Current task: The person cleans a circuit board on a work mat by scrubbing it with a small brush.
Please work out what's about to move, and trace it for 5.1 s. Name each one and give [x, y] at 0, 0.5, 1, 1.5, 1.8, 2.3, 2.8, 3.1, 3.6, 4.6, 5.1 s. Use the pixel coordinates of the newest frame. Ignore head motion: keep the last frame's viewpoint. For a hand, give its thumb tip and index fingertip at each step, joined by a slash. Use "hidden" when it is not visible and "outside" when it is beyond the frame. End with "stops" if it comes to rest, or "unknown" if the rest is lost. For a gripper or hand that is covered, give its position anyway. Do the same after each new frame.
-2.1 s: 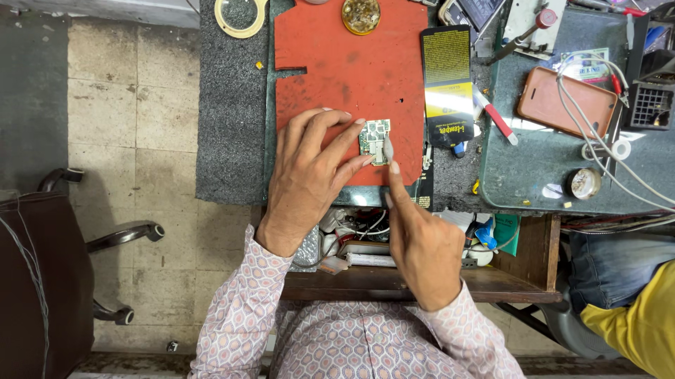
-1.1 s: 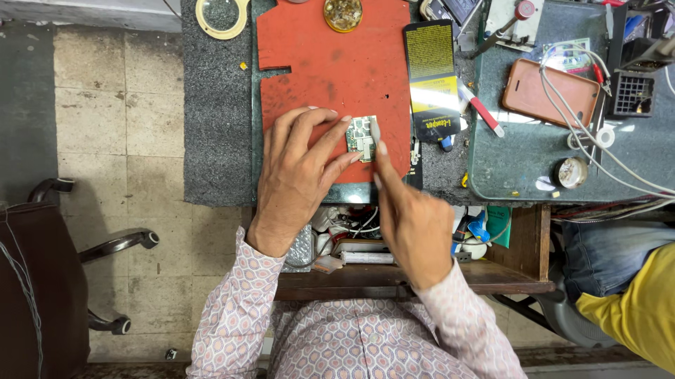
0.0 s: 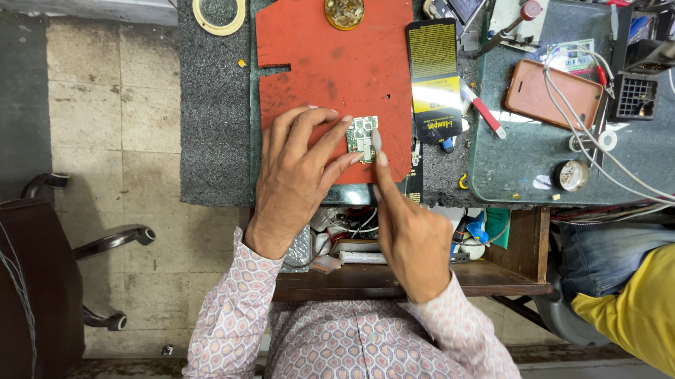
small grey-headed cleaning brush: [377, 142] [379, 148] [381, 150] [379, 139] [379, 153] [380, 150] [377, 140] [380, 150] [381, 153] [381, 133] [379, 118]
right hand: [380, 196]/[380, 151] [383, 201]/[384, 157] [386, 205]/[388, 160] [383, 193]/[385, 149] [384, 205]/[385, 160] [383, 206]/[384, 162] [384, 198]/[384, 153] [381, 203]/[384, 160] [385, 207]/[385, 165] [386, 188]/[388, 145] [382, 177]/[387, 138]

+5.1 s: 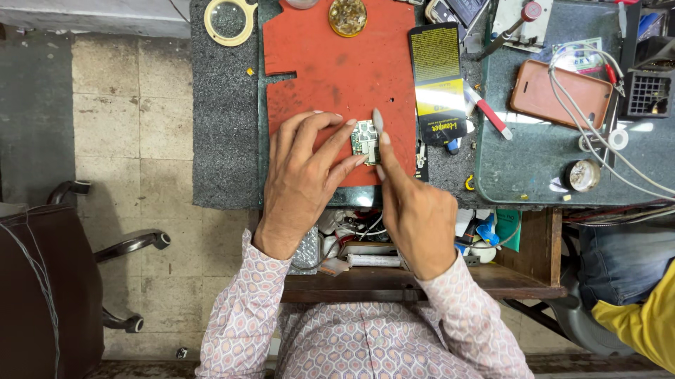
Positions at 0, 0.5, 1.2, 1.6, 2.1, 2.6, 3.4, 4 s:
small grey-headed cleaning brush: [378, 122] [377, 122] [381, 146] [382, 153] [381, 150] [379, 139] [382, 152] [377, 125]
right hand: [383, 179]/[385, 141] [385, 178]/[384, 138] [386, 201]/[385, 157] [387, 207]/[385, 163] [388, 205]/[389, 161] [387, 195]/[386, 150] [387, 205]/[386, 162] [384, 181]/[383, 139]

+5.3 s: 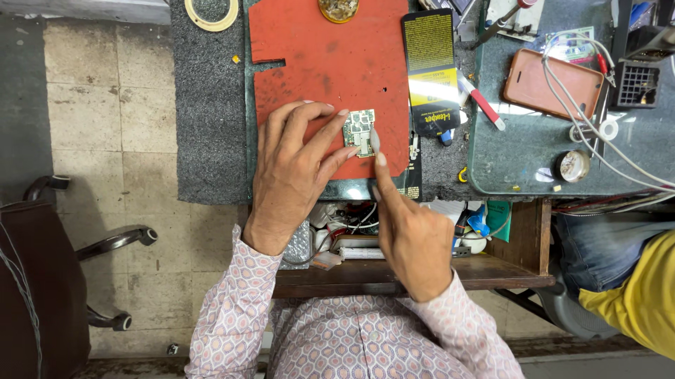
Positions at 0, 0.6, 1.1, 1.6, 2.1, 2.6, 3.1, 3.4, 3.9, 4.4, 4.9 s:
small grey-headed cleaning brush: [376, 142] [372, 113] [370, 111] [371, 115] [371, 126] [362, 129] [370, 140] [367, 114] [368, 134] [369, 135] [359, 116]
right hand: [381, 199]/[381, 156] [374, 172]/[378, 134] [379, 169]/[378, 128] [378, 170]/[378, 130] [374, 179]/[376, 141] [370, 183]/[369, 145] [376, 191]/[375, 151] [375, 170]/[376, 131] [374, 188]/[373, 147] [378, 190]/[374, 148] [370, 173]/[368, 134]

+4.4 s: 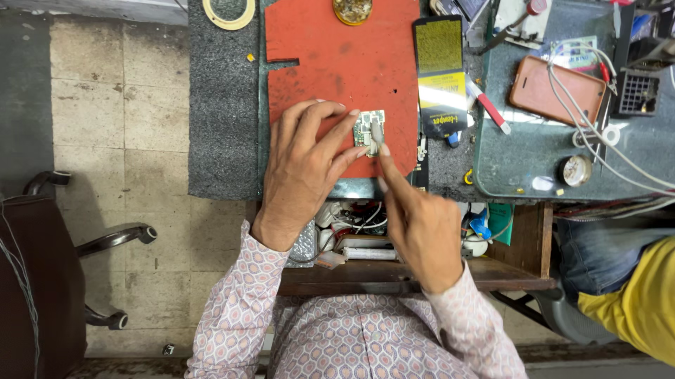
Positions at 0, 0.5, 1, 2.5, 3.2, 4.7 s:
small grey-headed cleaning brush: [378, 134] [368, 115] [369, 130] [373, 135] [372, 128] [370, 129]
left hand: [362, 155]/[353, 114] [357, 157]/[354, 112] [358, 156]/[352, 102] [358, 155]/[354, 98] [361, 153]/[356, 109] [359, 155]/[354, 112]
right hand: [386, 188]/[383, 146] [377, 171]/[377, 132] [375, 182]/[373, 141] [381, 186]/[377, 144] [379, 179]/[379, 142] [377, 184]/[376, 143]

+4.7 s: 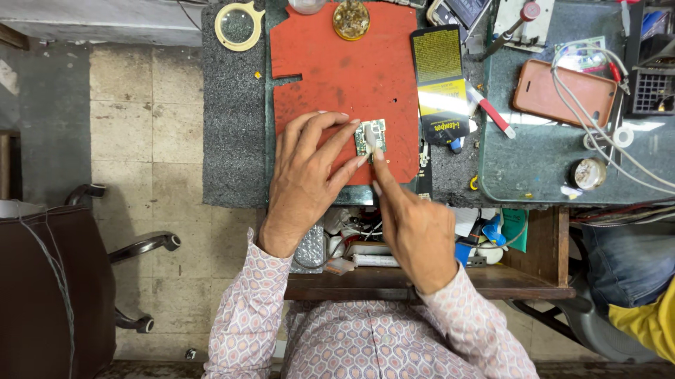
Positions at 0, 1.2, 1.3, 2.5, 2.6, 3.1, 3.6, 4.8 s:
small grey-headed cleaning brush: [371, 138] [373, 142] [372, 137] [369, 127] [371, 121] [369, 137] [368, 132] [372, 126]
right hand: [380, 191]/[377, 152] [377, 193]/[378, 150] [382, 194]/[379, 151] [377, 180]/[376, 141] [382, 174]/[380, 135] [377, 189]/[375, 149] [376, 186]/[375, 143] [382, 182]/[381, 141]

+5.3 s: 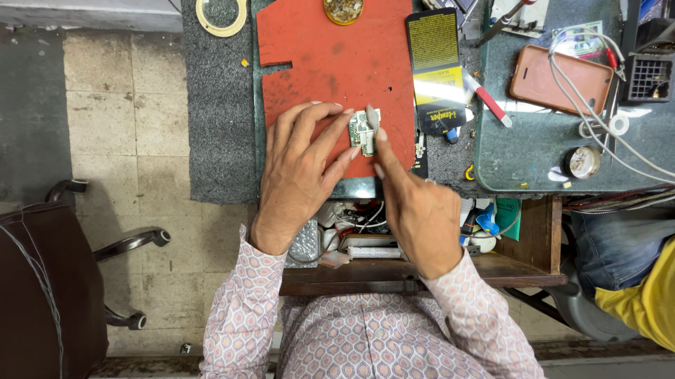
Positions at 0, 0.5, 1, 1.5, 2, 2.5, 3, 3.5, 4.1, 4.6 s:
small grey-headed cleaning brush: [373, 119] [375, 133] [376, 130] [371, 117] [372, 106] [376, 121] [373, 120] [370, 107] [377, 120] [376, 125]
right hand: [382, 175]/[382, 133] [381, 187]/[381, 143] [382, 186]/[383, 141] [377, 173]/[378, 129] [379, 162]/[381, 118] [379, 175]/[381, 132] [378, 173]/[377, 131] [379, 162]/[378, 123] [385, 173]/[384, 132] [383, 181]/[381, 140]

